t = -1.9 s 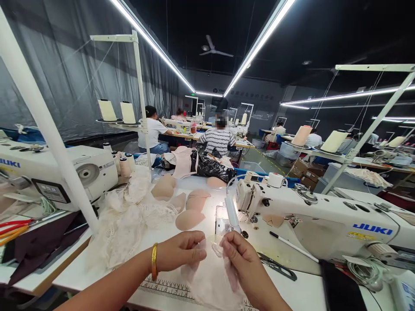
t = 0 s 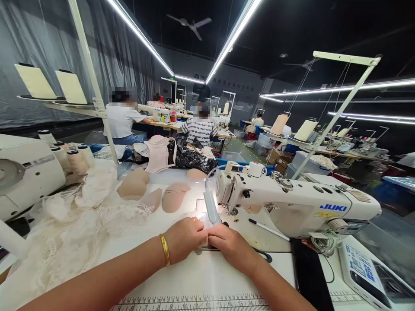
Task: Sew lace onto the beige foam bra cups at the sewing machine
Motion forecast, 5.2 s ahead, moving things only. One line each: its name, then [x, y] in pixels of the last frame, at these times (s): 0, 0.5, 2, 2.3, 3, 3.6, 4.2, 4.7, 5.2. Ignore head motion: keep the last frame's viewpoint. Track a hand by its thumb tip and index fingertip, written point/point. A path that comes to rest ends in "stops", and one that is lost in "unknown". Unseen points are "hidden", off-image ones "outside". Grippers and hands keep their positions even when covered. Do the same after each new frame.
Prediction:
beige foam bra cup: [205, 228] [210, 235] [210, 233] [208, 229] [196, 247] [190, 271] [194, 265] [212, 248] [215, 243]
cream lace piece: [205, 255] [210, 257] [207, 238] [205, 235] [183, 246] [189, 269] [190, 261] [211, 272] [214, 266]
left hand: [192, 242]/[196, 247] [199, 235]/[200, 243] [208, 225]/[209, 229] [205, 220]/[206, 226] [198, 261]/[203, 267] [188, 255]/[196, 242] [196, 237]/[198, 238] [191, 262]/[197, 266] [193, 257]/[204, 258]
right hand: [214, 238]/[206, 247] [225, 238]/[214, 241] [227, 237]/[215, 235] [225, 236]/[216, 235] [200, 248]/[204, 231] [206, 268]/[209, 236] [204, 274]/[214, 235] [221, 232]/[216, 243] [225, 231]/[214, 234]

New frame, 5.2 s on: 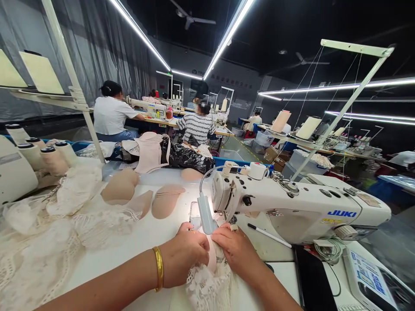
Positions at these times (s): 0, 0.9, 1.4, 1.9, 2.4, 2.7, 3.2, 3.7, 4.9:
beige foam bra cup: [210, 254] [206, 245] [206, 241] [207, 238] [203, 239] [204, 241] [210, 243] [207, 237] [206, 232]
cream lace piece: [209, 282] [206, 267] [207, 260] [208, 255] [203, 242] [204, 242] [210, 243] [207, 237] [206, 232]
left hand: [184, 272]/[197, 272] [182, 251]/[189, 252] [184, 247]/[196, 247] unknown
right hand: [222, 239]/[209, 243] [225, 241]/[212, 248] [231, 240]/[217, 239] [231, 232]/[221, 230] [218, 243]/[211, 244] [219, 243]/[214, 243] [228, 240]/[225, 250] [218, 236]/[211, 236] [225, 229]/[220, 227]

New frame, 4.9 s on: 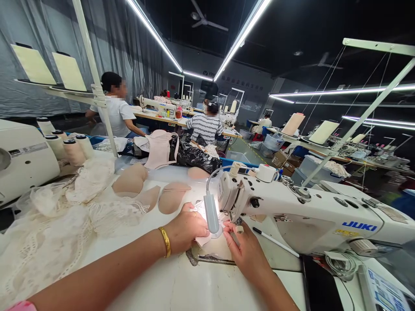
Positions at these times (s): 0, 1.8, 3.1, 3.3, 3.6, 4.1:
beige foam bra cup: [210, 230] [203, 205] stops
cream lace piece: [210, 230] [200, 212] stops
cream lace piece: hidden [99, 241] outside outside [161, 286] [166, 292]
left hand: [190, 237]/[203, 238] [163, 252]/[169, 238] [169, 302]/[162, 283] [157, 290]/[148, 280] [161, 234]/[160, 229] [145, 203]/[146, 209]
right hand: [229, 230]/[224, 227] [227, 241]/[222, 236] [190, 273]/[194, 279] [185, 275]/[190, 287] [191, 253]/[191, 268] [187, 250]/[191, 259]

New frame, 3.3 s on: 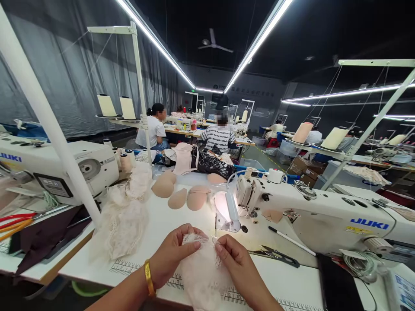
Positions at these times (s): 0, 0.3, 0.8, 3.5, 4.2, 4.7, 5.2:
cream lace piece: [202, 272] [199, 253] [203, 256] [228, 251] [224, 255] [225, 255] [227, 235]
pale teardrop foam bra cup: [178, 199] [178, 199] [178, 197] [171, 205] stops
left hand: [202, 244]/[192, 245] [195, 219]/[193, 217] [179, 199]/[180, 204] unknown
right hand: [217, 242]/[220, 254] [219, 231]/[219, 244] [215, 230]/[218, 239] [233, 235]/[233, 238] [240, 242]/[228, 244] [238, 239]/[230, 241] [241, 233]/[232, 234]

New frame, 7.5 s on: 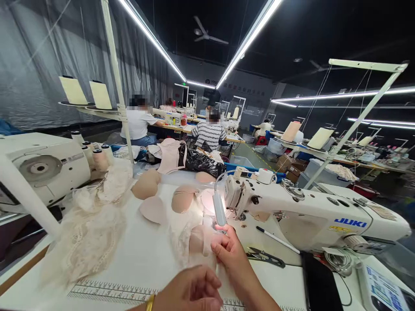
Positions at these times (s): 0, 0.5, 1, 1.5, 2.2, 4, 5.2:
cream lace piece: [188, 238] [196, 271] [196, 275] [200, 251] [221, 267] [219, 252] [222, 241]
beige foam bra cup: [204, 240] [202, 269] [202, 273] [214, 263] [219, 242] [219, 234] [220, 228]
left hand: [215, 292]/[216, 280] [192, 242]/[198, 246] [193, 241]/[197, 248] [211, 259]/[217, 252] [204, 255]/[203, 256] [205, 231]/[206, 237] [209, 238]/[212, 237]
right hand: [212, 240]/[215, 229] [216, 275]/[223, 246] [215, 278]/[218, 249] [222, 273]/[230, 236] [230, 236]/[221, 239] [233, 240]/[222, 242] [239, 232]/[230, 225]

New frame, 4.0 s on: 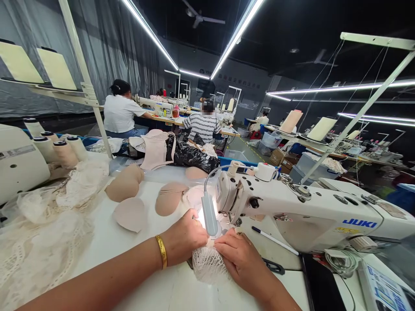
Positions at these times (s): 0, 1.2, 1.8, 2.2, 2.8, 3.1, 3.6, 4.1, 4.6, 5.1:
cream lace piece: [209, 263] [213, 249] [208, 246] [210, 246] [212, 246] [212, 246] [214, 246] [215, 247] hidden hidden
beige foam bra cup: [210, 241] [211, 234] [208, 242] [209, 242] [210, 239] [210, 240] [210, 239] [207, 232] [203, 222] [201, 217]
left hand: [193, 238]/[195, 247] [199, 246]/[202, 245] [196, 258]/[196, 254] unknown
right hand: [225, 248]/[213, 251] [233, 238]/[223, 230] [233, 241]/[219, 243] [227, 243]/[213, 235] [228, 242]/[211, 224] [228, 240]/[215, 225] [231, 235]/[221, 225] [230, 247]/[217, 248] [229, 245]/[215, 244] [228, 242]/[219, 244]

